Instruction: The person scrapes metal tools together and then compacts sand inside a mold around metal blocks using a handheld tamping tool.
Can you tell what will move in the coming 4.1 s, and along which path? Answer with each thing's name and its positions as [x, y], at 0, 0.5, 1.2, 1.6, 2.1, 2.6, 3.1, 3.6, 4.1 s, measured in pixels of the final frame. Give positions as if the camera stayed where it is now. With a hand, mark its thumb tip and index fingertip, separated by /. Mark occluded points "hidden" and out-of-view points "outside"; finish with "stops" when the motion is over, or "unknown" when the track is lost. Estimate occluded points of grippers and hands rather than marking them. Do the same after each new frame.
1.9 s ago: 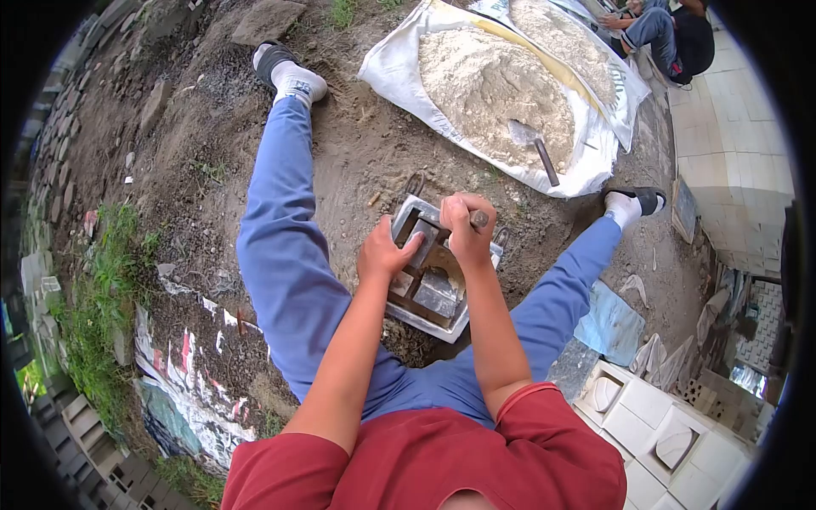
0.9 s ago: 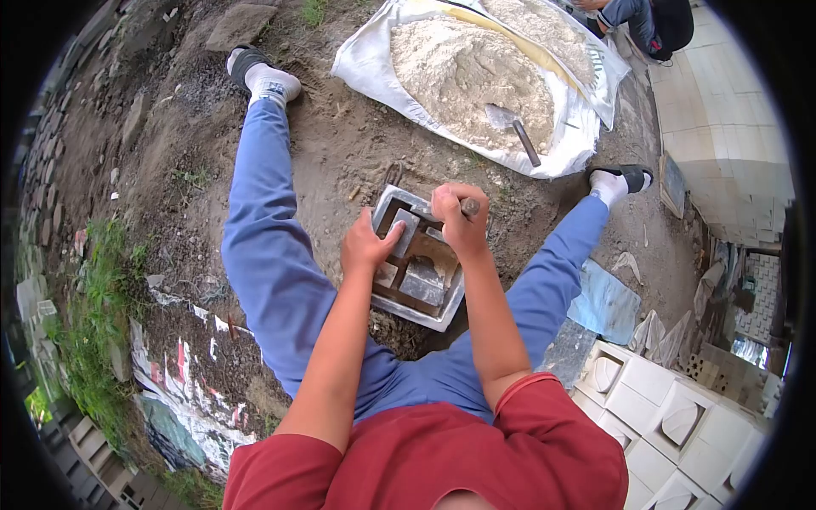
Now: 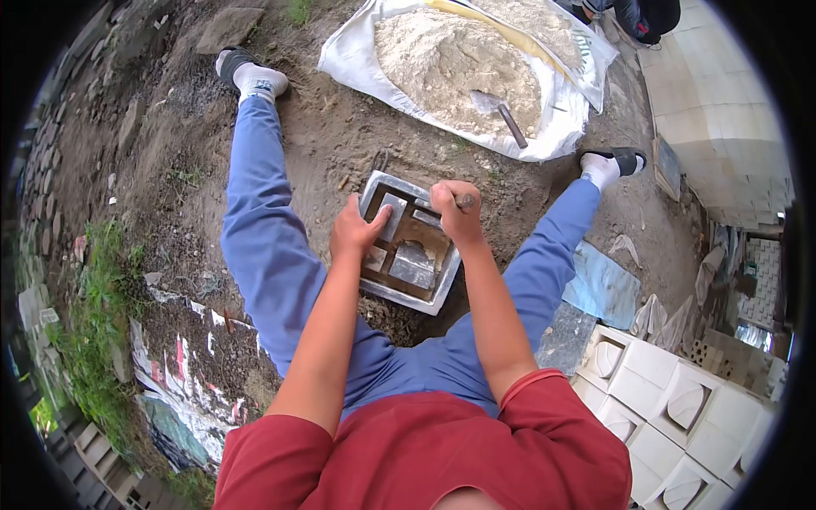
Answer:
wooden-handled metal scraper: [462, 201] [487, 205] [494, 215] [498, 215] [476, 207] [470, 199] [438, 190] [426, 172] [413, 174]
left hand: [389, 208]/[358, 203] [390, 209]/[359, 196] [437, 243]/[431, 206] [420, 248]/[415, 211] [373, 195]/[345, 176] [390, 198]/[362, 188] [387, 201]/[363, 188] [368, 199]/[360, 187] [364, 203]/[362, 190]
right hand: [436, 187]/[447, 207] [465, 193]/[470, 219] [473, 197]/[478, 222] [474, 194]/[478, 218] [456, 189]/[461, 210] [444, 179]/[446, 202] [416, 171]/[422, 191] [405, 153]/[408, 178] [395, 160]/[399, 181]

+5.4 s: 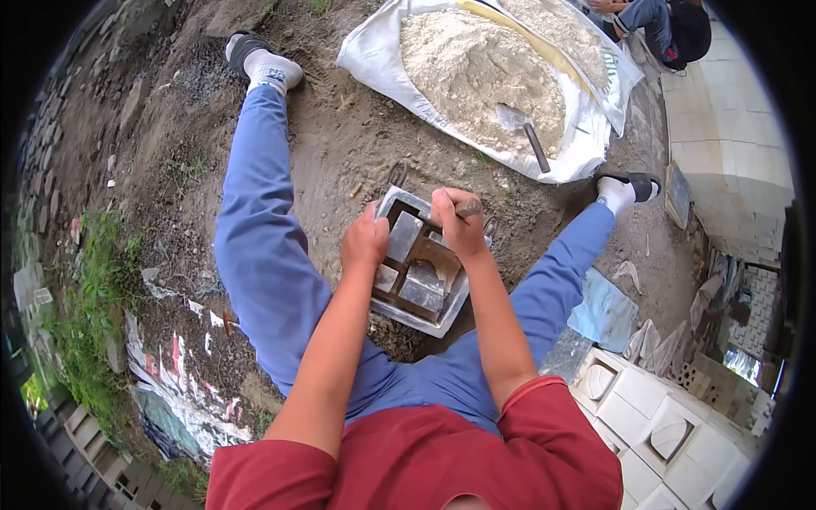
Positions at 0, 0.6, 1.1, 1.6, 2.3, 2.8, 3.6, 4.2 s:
wooden-handled metal scraper: [460, 210] [476, 227] [495, 232] [485, 239] [498, 258] [492, 245] [465, 232] [496, 239]
right hand: [438, 194]/[444, 218] [453, 205]/[458, 231] [475, 209]/[477, 235] [472, 217]/[473, 239] [478, 234]/[477, 254] [478, 218]/[476, 244] [447, 208]/[449, 231] [476, 216]/[475, 239]

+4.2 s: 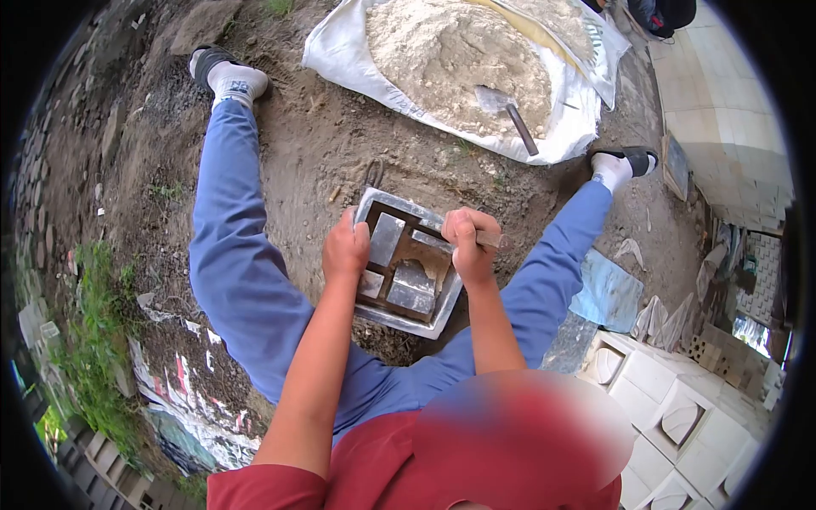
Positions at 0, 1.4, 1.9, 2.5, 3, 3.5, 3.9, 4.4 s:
wooden-handled metal scraper: [479, 237] [440, 258] [447, 252] [444, 233] [430, 222] [425, 220] [441, 229] [443, 225]
right hand: [455, 214]/[457, 238] [414, 233]/[422, 247] [415, 223]/[419, 237] [412, 208]/[419, 229] [398, 201]/[408, 222] [397, 200]/[409, 219] [405, 206]/[412, 225] [410, 207]/[419, 231]

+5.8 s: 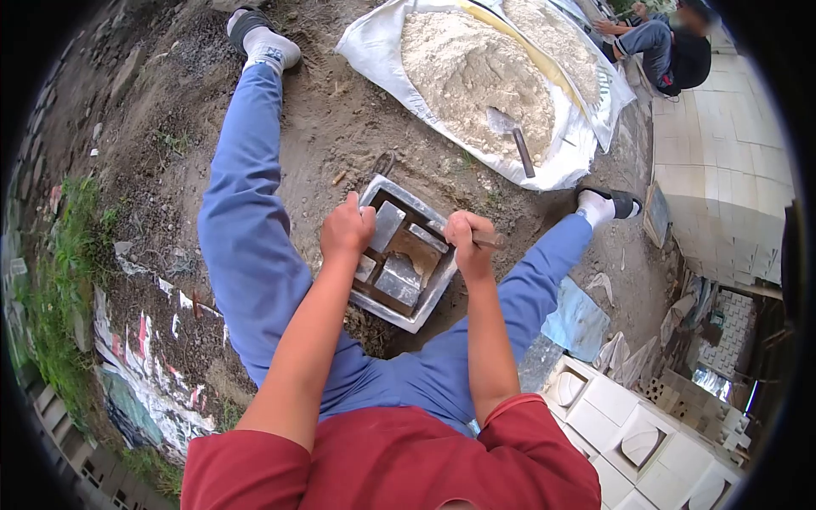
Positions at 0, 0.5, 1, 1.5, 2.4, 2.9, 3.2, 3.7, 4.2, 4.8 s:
wooden-handled metal scraper: [478, 238] [479, 246] [475, 251] [489, 247] [465, 256] [452, 243] [450, 239] [444, 235] [462, 235] [482, 258]
right hand: [452, 217]/[453, 241] [466, 224]/[464, 247] [460, 224]/[462, 248] [471, 216]/[468, 240] [441, 219]/[448, 239] [431, 214]/[433, 233] [433, 208]/[433, 228] [422, 208]/[426, 225] [444, 211]/[445, 231] [470, 232]/[465, 253]

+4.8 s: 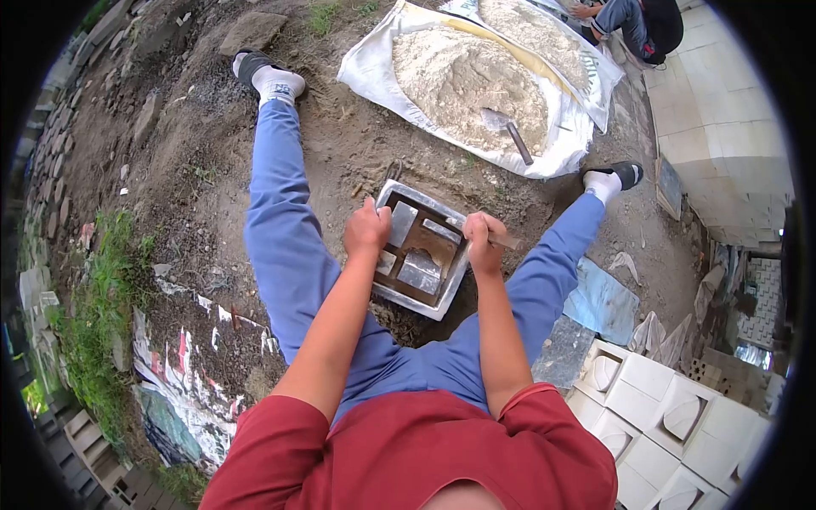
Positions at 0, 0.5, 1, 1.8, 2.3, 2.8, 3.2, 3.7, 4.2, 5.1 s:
wooden-handled metal scraper: [487, 236] [523, 235] [495, 241] [491, 249] [488, 255] [493, 246] [491, 242] [483, 237] [490, 250] [482, 262]
left hand: [382, 208]/[371, 209] [407, 219]/[399, 188] [435, 265]/[445, 228] [437, 268]/[447, 228] [436, 268]/[446, 228] [437, 265]/[445, 225] [436, 266]/[445, 226] [435, 266]/[444, 227] [434, 265]/[444, 227] [436, 255]/[442, 230]
right hand: [473, 213]/[471, 234] [525, 208]/[515, 234] [495, 215]/[482, 233] [486, 223]/[478, 246] [484, 230]/[476, 253] [490, 223]/[482, 245] [480, 219]/[476, 242] [472, 218]/[471, 238] [483, 223]/[477, 249] [475, 231]/[468, 256]

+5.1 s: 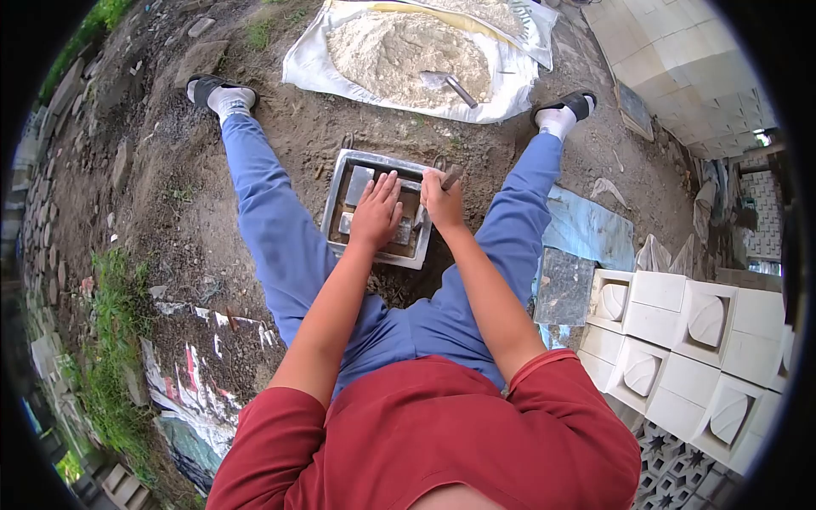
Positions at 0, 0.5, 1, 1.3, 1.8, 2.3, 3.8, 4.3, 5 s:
wooden-handled metal scraper: [439, 194] [436, 193] [438, 210] [436, 216] [438, 228] [434, 234] [442, 227] [436, 229] [440, 218]
right hand: [424, 166]/[424, 192] [421, 169]/[426, 191] [424, 187]/[424, 214] [424, 190]/[423, 217] [423, 205]/[423, 232] [422, 206]/[421, 232] [428, 200]/[426, 227] [420, 207]/[421, 231] [425, 194]/[425, 220]

